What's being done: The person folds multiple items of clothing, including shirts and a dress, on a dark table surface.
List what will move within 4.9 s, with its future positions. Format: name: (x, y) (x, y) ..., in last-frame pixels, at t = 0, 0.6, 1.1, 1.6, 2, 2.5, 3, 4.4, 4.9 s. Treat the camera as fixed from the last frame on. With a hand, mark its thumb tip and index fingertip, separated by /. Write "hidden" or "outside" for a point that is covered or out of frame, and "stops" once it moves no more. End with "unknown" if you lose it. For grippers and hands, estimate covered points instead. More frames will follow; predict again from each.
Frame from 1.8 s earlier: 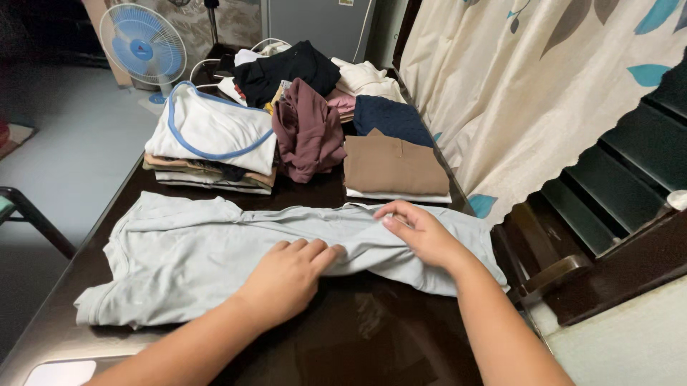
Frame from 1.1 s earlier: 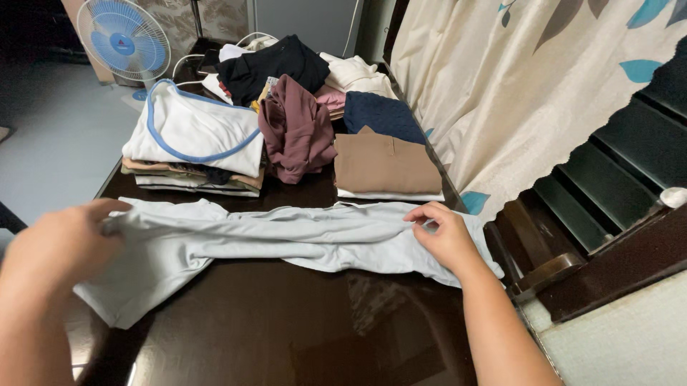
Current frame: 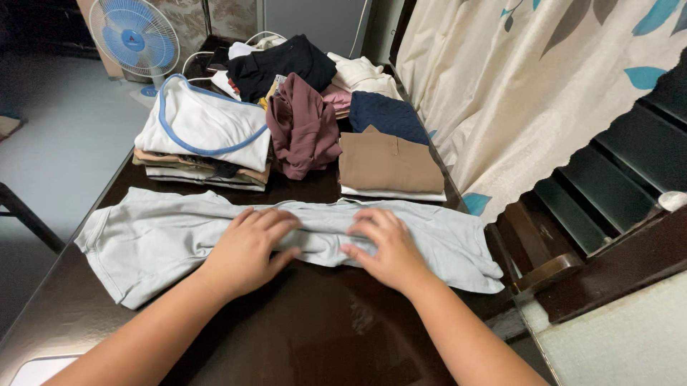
light gray T-shirt: (306, 234) (304, 236) (300, 274) (295, 278) (291, 245) (294, 286) (294, 283) (295, 200) (287, 169)
left hand: (292, 253)/(297, 223) (165, 237)/(171, 216) (145, 274)/(151, 251) (150, 218)/(143, 205) (78, 133)/(75, 128) (67, 305)/(102, 280) (120, 249)/(86, 241) (40, 64)/(19, 48) (104, 116)/(90, 104)
right hand: (348, 251)/(355, 234) (423, 267)/(425, 255) (438, 278)/(426, 259) (444, 241)/(441, 222) (492, 214)/(489, 199) (489, 305)/(486, 288) (480, 269)/(474, 244) (503, 178)/(526, 188) (557, 166)/(558, 158)

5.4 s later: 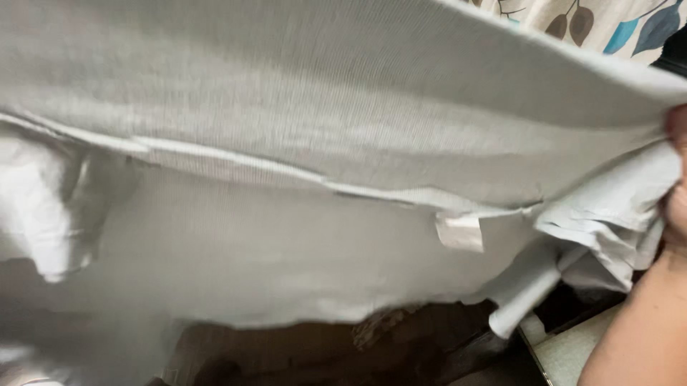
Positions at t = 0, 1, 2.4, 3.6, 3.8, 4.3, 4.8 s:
light gray T-shirt: (311, 177) (303, 293) (293, 296) (288, 290) (283, 295) (286, 294) (297, 294)
left hand: (122, 146)/(114, 140) (177, 200)/(168, 190) (163, 294)/(188, 232) (166, 211)/(156, 203) (199, 219)/(193, 197) (268, 255)/(266, 216) (341, 260)/(347, 228)
right hand: (631, 146)/(627, 143) (415, 225)/(415, 212) (251, 276)/(232, 249) (233, 226)/(223, 207) (216, 236)/(210, 207) (302, 267)/(287, 234) (357, 258)/(350, 243)

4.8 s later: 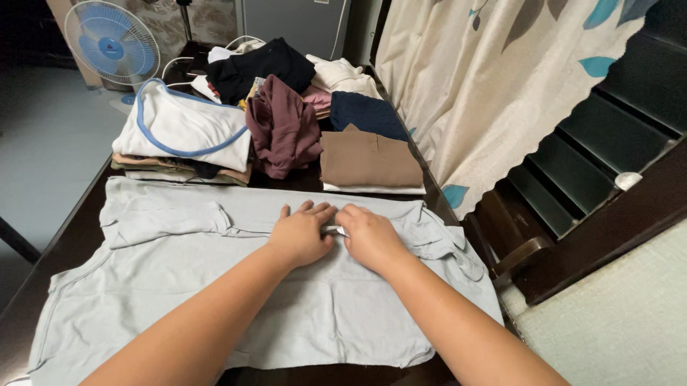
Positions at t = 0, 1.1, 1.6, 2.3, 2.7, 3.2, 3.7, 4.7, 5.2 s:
light gray T-shirt: (284, 279) (286, 281) (279, 270) (279, 275) (280, 281) (279, 279) (278, 280) (286, 256) (287, 255)
left hand: (329, 242)/(333, 208) (375, 231)/(370, 218) (385, 224)/(374, 198) (267, 211)/(248, 183) (284, 238)/(273, 203) (250, 238)/(232, 193) (197, 314)/(211, 257) (175, 335)/(200, 286) (121, 266)/(126, 268)
right hand: (346, 238)/(338, 224) (422, 235)/(422, 223) (410, 221)/(414, 222) (396, 214)/(419, 197) (288, 232)/(291, 201) (330, 220)/(348, 194) (258, 317)/(241, 268) (254, 255)/(253, 265) (245, 276)/(236, 262)

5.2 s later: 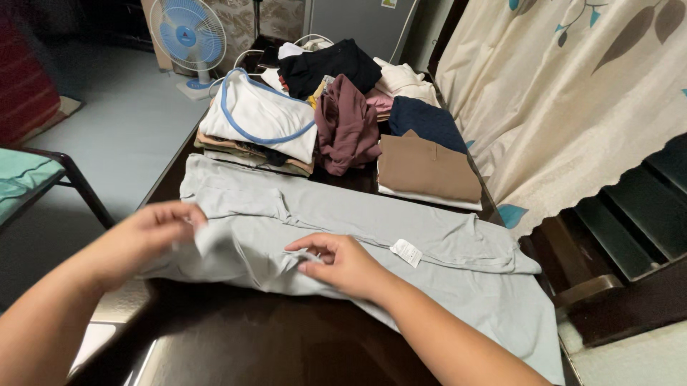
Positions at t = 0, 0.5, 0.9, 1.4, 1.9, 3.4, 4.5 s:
light gray T-shirt: (343, 252) (342, 243) (338, 238) (346, 248) (347, 246) (357, 238) (335, 238)
left hand: (195, 237)/(198, 240) (195, 221)/(207, 197) (205, 234)/(201, 206) (308, 268)/(312, 250) (373, 283)/(365, 274) (260, 220)/(251, 184) (169, 228)/(163, 242)
right hand: (303, 266)/(295, 250) (307, 235)/(304, 226) (373, 291)/(364, 266) (387, 286)/(388, 281) (383, 296)/(388, 275) (514, 270)/(510, 272) (493, 291)/(506, 279)

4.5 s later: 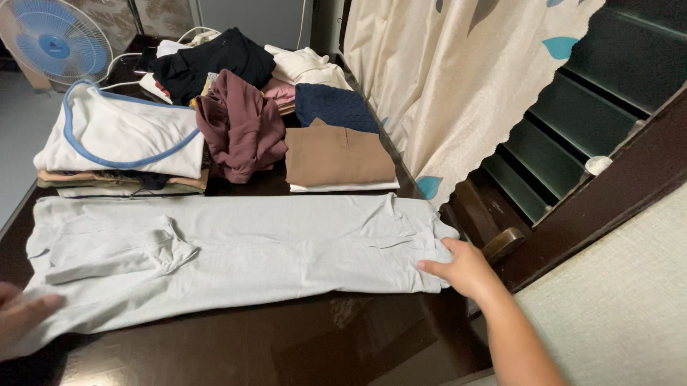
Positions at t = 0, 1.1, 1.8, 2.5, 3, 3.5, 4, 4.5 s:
light gray T-shirt: (258, 249) (251, 262) (263, 262) (261, 263) (256, 258) (258, 255) (251, 256) (249, 260)
left hand: (56, 288)/(55, 305) (67, 290)/(41, 266) (261, 291)/(246, 235) (201, 255)/(198, 228) (106, 272)/(83, 261) (95, 228)/(82, 227) (36, 237)/(44, 234) (36, 242)/(81, 275)
right hand: (421, 263)/(434, 247) (417, 241)/(418, 212) (352, 267)/(357, 229) (349, 248)/(348, 222) (161, 265)/(166, 243) (165, 250)/(174, 228) (169, 255)/(178, 237) (161, 320)/(142, 321)

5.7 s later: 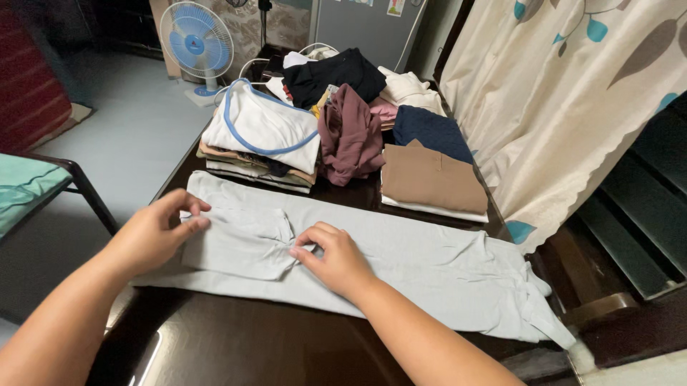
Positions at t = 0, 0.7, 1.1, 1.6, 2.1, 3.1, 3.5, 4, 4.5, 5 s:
light gray T-shirt: (343, 257) (342, 257) (345, 259) (337, 259) (335, 260) (327, 259) (334, 255) (327, 257) (336, 259) (367, 272)
left hand: (209, 222)/(196, 218) (182, 243)/(170, 209) (188, 232)/(176, 204) (278, 259)/(276, 219) (325, 252)/(317, 245) (402, 302)/(399, 251) (397, 246)/(394, 213) (424, 275)/(408, 230) (427, 271)/(409, 227) (457, 236)/(436, 215)
right hand: (291, 253)/(300, 247) (288, 255)/(297, 250) (288, 256)/(298, 250) (306, 250)/(304, 236) (388, 283)/(394, 268) (459, 284)/(466, 250) (423, 257)/(430, 228) (460, 265)/(485, 232) (527, 275)/(512, 263) (543, 208)/(517, 199)

